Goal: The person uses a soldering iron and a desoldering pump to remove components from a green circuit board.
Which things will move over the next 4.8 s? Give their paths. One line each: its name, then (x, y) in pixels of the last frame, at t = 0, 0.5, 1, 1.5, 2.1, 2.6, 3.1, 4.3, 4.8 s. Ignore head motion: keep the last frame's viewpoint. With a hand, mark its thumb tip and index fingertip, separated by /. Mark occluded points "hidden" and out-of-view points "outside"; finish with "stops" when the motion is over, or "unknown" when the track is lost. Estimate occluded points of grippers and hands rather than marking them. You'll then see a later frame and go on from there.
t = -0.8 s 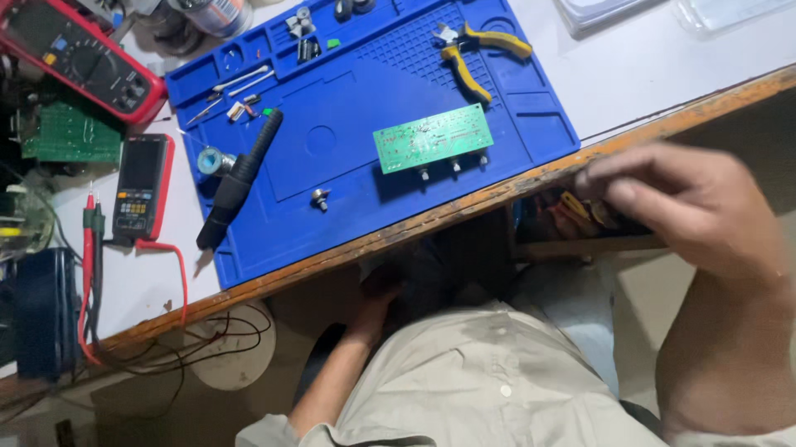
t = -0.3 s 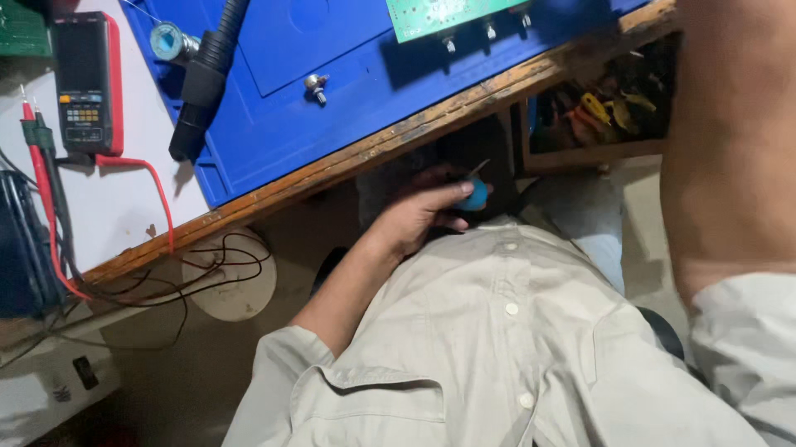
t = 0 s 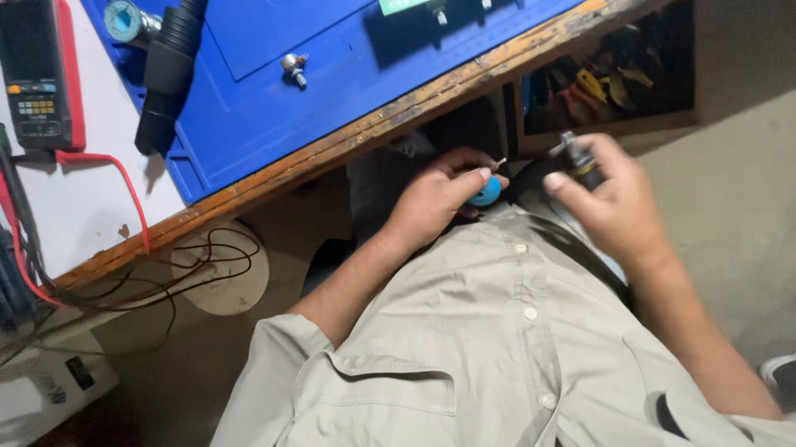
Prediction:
yellow-handled cutting pliers: (580, 161) (510, 191) (482, 171) (588, 168) (618, 137) (662, 92) (735, 18) outside outside
blue desoldering wick spool: (486, 190) (483, 206) (455, 186) hidden hidden hidden hidden (257, 164) (257, 144)
wooden tool drawer: (603, 87) (603, 87) (603, 87) (603, 87) (582, 105) hidden hidden hidden hidden
left hand: (491, 183)/(499, 173) (488, 190)/(490, 184) (480, 153)/(475, 146) (352, 192)/(342, 189) (364, 248)/(371, 244) (292, 5)/(296, 12) unknown
right hand: (553, 185)/(563, 154) (508, 215)/(513, 183) (477, 192)/(492, 185) (557, 179)/(554, 179) (615, 116)/(607, 101) (602, 38)/(578, 12) (689, 49)/(681, 24) unknown

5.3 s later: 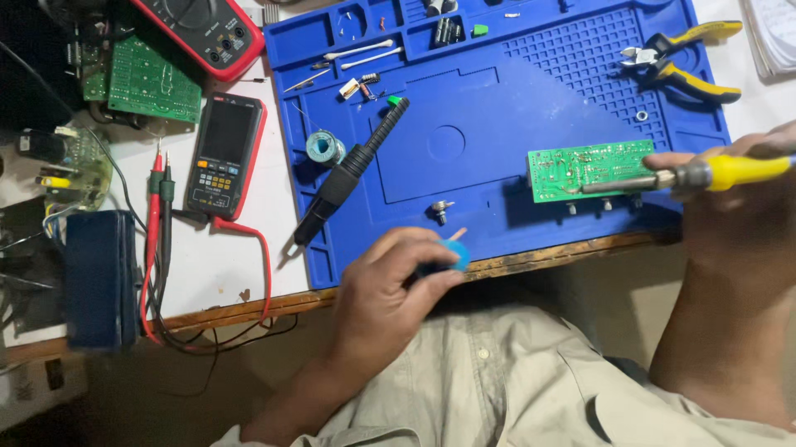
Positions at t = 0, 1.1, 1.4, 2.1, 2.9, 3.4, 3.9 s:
blue desoldering wick spool: (450, 256) (529, 237) (531, 239) (534, 240) (533, 240) (545, 246) (542, 236)
yellow and blue soldering iron: (721, 173) (678, 186) (676, 186) (675, 190) (675, 192) (681, 195) (681, 189)
left hand: (457, 280)/(454, 264) (534, 253)/(540, 230) (536, 255)/(542, 228) (538, 256)/(542, 229) (537, 257)/(539, 229) (547, 263)/(548, 233) (543, 251)/(544, 222)
right hand: (780, 174)/(755, 175) (730, 191)/(716, 173) (726, 184)/(711, 172) (722, 189)/(715, 176) (724, 190)/(713, 177) (740, 196)/(721, 179) (741, 192)/(721, 174)

